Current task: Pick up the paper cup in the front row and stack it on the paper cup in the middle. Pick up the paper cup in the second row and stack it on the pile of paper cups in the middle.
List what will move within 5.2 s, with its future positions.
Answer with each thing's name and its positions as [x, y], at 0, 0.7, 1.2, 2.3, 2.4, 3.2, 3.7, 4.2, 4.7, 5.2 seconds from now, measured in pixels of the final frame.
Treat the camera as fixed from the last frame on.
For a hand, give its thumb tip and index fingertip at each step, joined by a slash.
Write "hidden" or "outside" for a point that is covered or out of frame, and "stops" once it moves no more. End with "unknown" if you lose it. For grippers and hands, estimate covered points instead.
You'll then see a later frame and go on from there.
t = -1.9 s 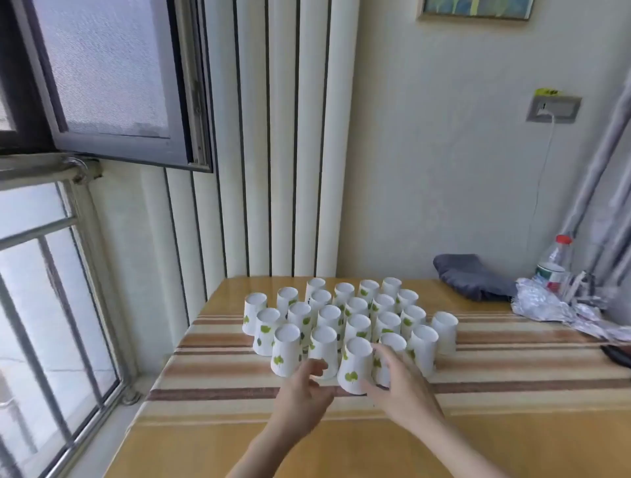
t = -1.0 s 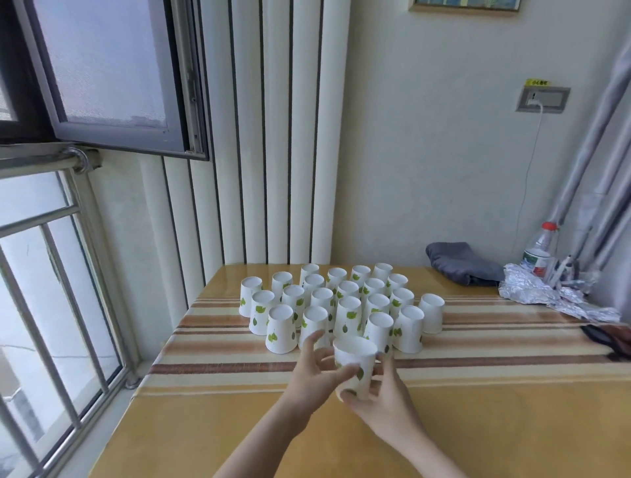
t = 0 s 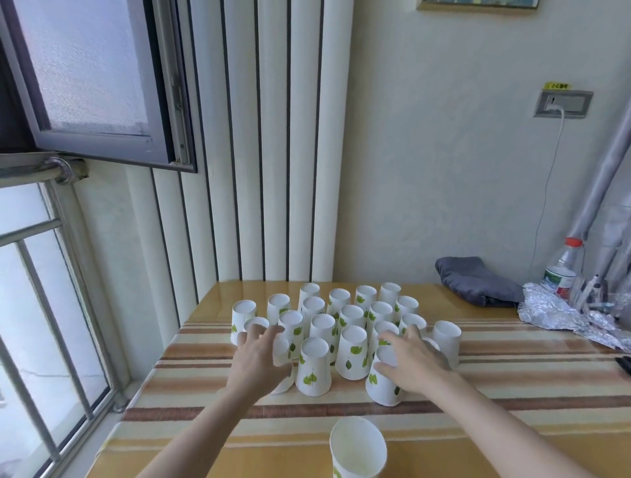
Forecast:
white paper cup with green leaves: [280, 364] [252, 365] [344, 398] hidden hidden hidden hidden hidden hidden hidden
white paper cup with green leaves: [385, 376] [413, 379] [434, 416] [359, 451] [360, 449] [356, 424] [356, 424] [356, 424] [356, 424] hidden
white paper cup with green leaves: [314, 367] [314, 367] [314, 367] [314, 367] [314, 367] [314, 367] [315, 366] [314, 368] [310, 357] [357, 404]
white paper cup with green leaves: [429, 350] [429, 350] [429, 350] [429, 350] [429, 350] [429, 350] [418, 366] [425, 386] [411, 359] [461, 399]
left hand: [292, 359]/[282, 323] [266, 365]/[236, 367] [364, 416]/[330, 366] outside/[346, 417] [347, 476]/[348, 419] [291, 398]/[321, 363] [315, 366]/[311, 331] [326, 369]/[308, 338] [326, 379]/[289, 341] [380, 435]/[351, 360]
right hand: [373, 360]/[376, 333] [406, 373]/[432, 378] [419, 430]/[444, 384] [350, 476]/[368, 408] [356, 467]/[365, 415] [411, 399]/[403, 353] [408, 360]/[420, 341] [425, 378]/[443, 375] [418, 364]/[403, 362] [446, 430]/[451, 400]

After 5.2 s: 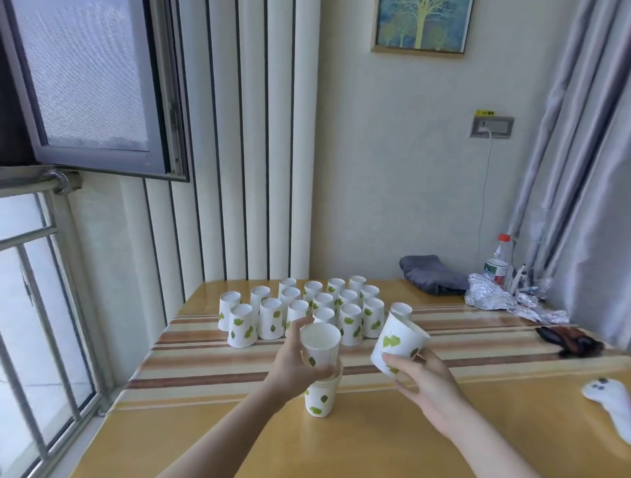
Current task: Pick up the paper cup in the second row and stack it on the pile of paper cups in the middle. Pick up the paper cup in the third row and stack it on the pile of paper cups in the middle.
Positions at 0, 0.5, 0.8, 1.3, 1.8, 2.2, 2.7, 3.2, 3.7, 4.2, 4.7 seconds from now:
white paper cup with green leaves: [320, 351] [318, 377] hidden hidden hidden hidden hidden hidden hidden hidden hidden
white paper cup with green leaves: [398, 345] [327, 340] [325, 362] [324, 367] [324, 367] [324, 367] [324, 367] hidden hidden hidden hidden
white paper cup with green leaves: [242, 325] [242, 325] [242, 325] [242, 325] [245, 324] [230, 318] [281, 315] [320, 349] [320, 364] hidden hidden
white paper cup with green leaves: [350, 324] [350, 324] [350, 324] [350, 324] [348, 322] [349, 326] [395, 329] [399, 339] [329, 336] [323, 359] [323, 359]
white paper cup with green leaves: [323, 316] [323, 316] [323, 316] [323, 316] [323, 316] [323, 316] [323, 316] [323, 316] [323, 316] [323, 316] [332, 327]
left hand: [337, 369]/[316, 321] [299, 329]/[303, 319] [310, 336]/[312, 326] [257, 316]/[247, 297] [256, 324]/[247, 299] [239, 324]/[214, 322] [299, 321]/[270, 293] [336, 367]/[318, 316] [314, 312]/[322, 307] [289, 316]/[291, 311] [287, 320]/[307, 292]
right hand: [382, 359]/[390, 344] [309, 362]/[325, 332] [311, 372]/[331, 334] [350, 321]/[350, 318] [349, 323]/[350, 298] [343, 326]/[344, 306] [393, 319]/[391, 327] [388, 346]/[388, 338] [313, 358]/[329, 324] [331, 316]/[338, 306] [324, 317]/[341, 311]

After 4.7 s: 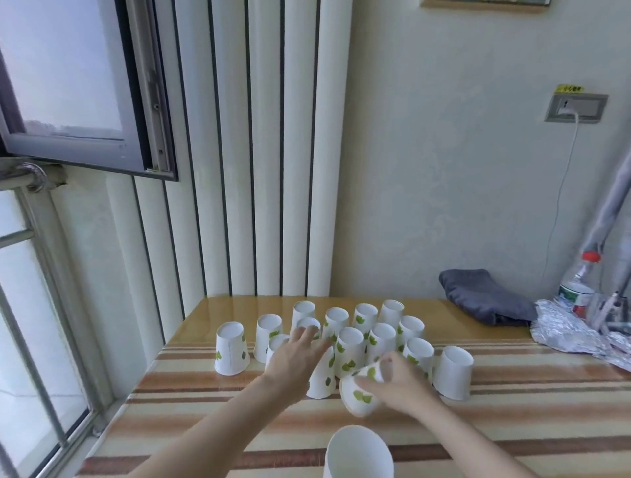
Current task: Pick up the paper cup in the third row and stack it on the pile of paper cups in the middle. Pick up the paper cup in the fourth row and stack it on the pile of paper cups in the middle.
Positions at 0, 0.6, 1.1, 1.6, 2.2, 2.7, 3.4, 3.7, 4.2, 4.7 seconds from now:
white paper cup with green leaves: [320, 372] [323, 338] [294, 388] [329, 372] [358, 454] [358, 454] [358, 454] hidden hidden hidden
white paper cup with green leaves: [365, 388] [447, 401] [420, 411] outside hidden hidden hidden hidden hidden hidden
white paper cup with green leaves: [277, 349] [277, 349] [277, 349] [277, 349] [277, 349] [285, 364] [262, 408] [352, 427] outside hidden
white paper cup with green leaves: [418, 358] [418, 358] [418, 358] [418, 358] [418, 358] [411, 369] [458, 418] [476, 431] [375, 402] [359, 450]
left hand: [302, 371]/[330, 332] [333, 348]/[308, 318] [309, 424]/[277, 369] [353, 424]/[312, 345] [294, 360]/[282, 327] [295, 365]/[288, 329] [289, 430]/[250, 396] outside/[345, 374] [309, 476]/[284, 397] [235, 370]/[221, 331]
right hand: [355, 377]/[377, 364] [452, 389]/[434, 395] [416, 416]/[433, 383] outside/[399, 410] [429, 384]/[433, 355] [401, 357]/[415, 336] [463, 442]/[453, 431] [463, 477]/[495, 415] [358, 461]/[395, 378] [441, 388]/[462, 355]

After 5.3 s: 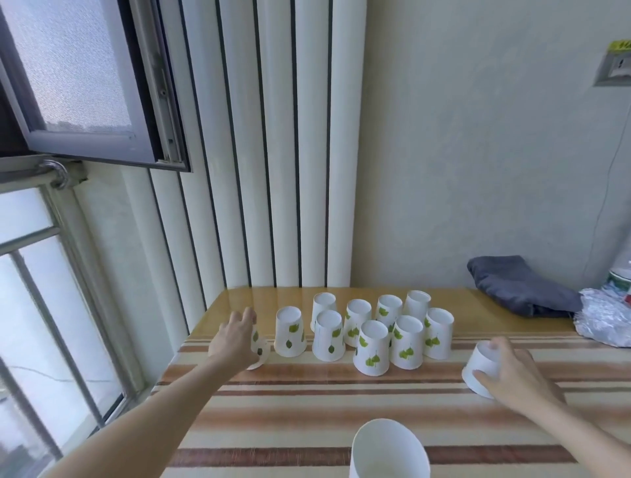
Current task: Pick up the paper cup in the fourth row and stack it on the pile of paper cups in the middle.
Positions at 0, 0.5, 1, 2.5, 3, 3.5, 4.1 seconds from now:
white paper cup with green leaves: [253, 346] [248, 342] [352, 375] hidden hidden hidden hidden
white paper cup: [483, 370] [494, 372] [546, 416] [387, 442] [387, 442] [387, 442] hidden
white paper cup with green leaves: [289, 331] [289, 331] [289, 331] [296, 332] [262, 347] [266, 406] [343, 392]
white paper cup with green leaves: [406, 342] [406, 342] [406, 342] [402, 344] [454, 363] [484, 398] outside
left hand: [257, 356]/[253, 320] [247, 341]/[229, 340] [377, 434]/[337, 368] [295, 352]/[300, 306] [273, 346]/[243, 340] [288, 425]/[270, 371] [380, 451]/[323, 340]
right hand: [474, 372]/[487, 349] [482, 378]/[518, 374] [593, 420]/[531, 414] [399, 345]/[397, 310] [447, 349]/[458, 366] [461, 422]/[495, 345] outside/[404, 418]

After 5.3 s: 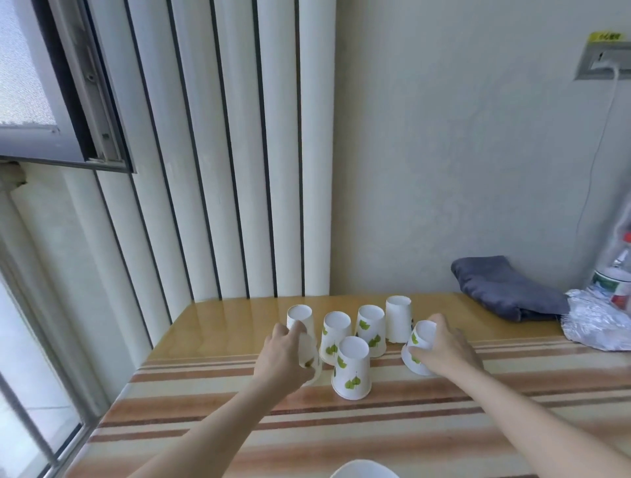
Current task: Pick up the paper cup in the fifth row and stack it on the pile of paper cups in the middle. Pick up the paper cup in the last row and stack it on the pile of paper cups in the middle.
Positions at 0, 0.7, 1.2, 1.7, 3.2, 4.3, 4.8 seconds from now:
white paper cup with green leaves: [307, 359] [292, 383] outside hidden hidden hidden hidden
white paper cup with green leaves: [421, 348] [521, 410] [502, 419] outside [358, 460] hidden hidden
white paper cup with green leaves: [300, 318] [300, 318] [300, 318] [300, 318] [286, 337] outside hidden
white paper cup with green leaves: [352, 368] [352, 368] [352, 368] [352, 368] [432, 368] [457, 437] outside
left hand: [313, 366]/[302, 331] [320, 422]/[258, 330] outside/[337, 448] outside/[316, 476] [290, 354]/[273, 322] outside/[341, 445] [273, 366]/[287, 357]
right hand: [409, 346]/[429, 327] [535, 430]/[503, 419] [485, 477]/[532, 367] outside/[402, 459] [421, 358]/[426, 371] outside/[505, 373] outside/[413, 385]

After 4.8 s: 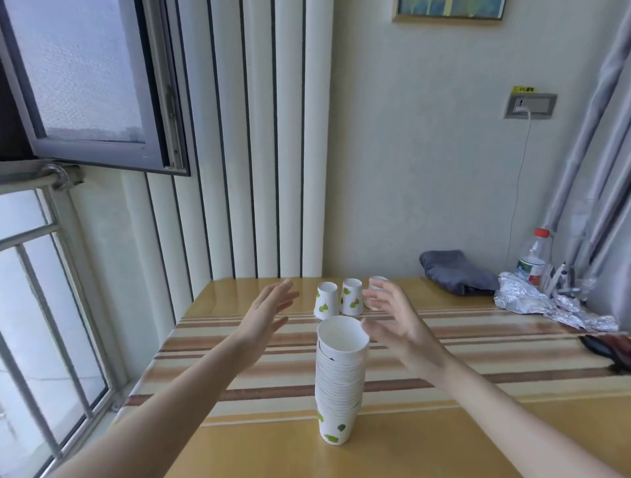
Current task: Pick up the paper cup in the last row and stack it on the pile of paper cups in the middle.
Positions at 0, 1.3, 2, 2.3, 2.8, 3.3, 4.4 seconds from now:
white paper cup with green leaves: [326, 301] [294, 273] [341, 338] hidden hidden hidden hidden
white paper cup with green leaves: [352, 297] [394, 292] [388, 274] [345, 323] [345, 332] stops
left hand: [292, 283]/[298, 286] [302, 261]/[281, 265] [356, 353]/[336, 287] [332, 306]/[326, 284] [327, 316]/[343, 311] [308, 271]/[331, 285] [322, 242]/[334, 252]
right hand: [358, 323]/[364, 283] [396, 280]/[393, 294] [375, 288]/[401, 249] [335, 347]/[365, 280] [370, 279]/[382, 262] [373, 295]/[376, 288] [367, 272]/[369, 267]

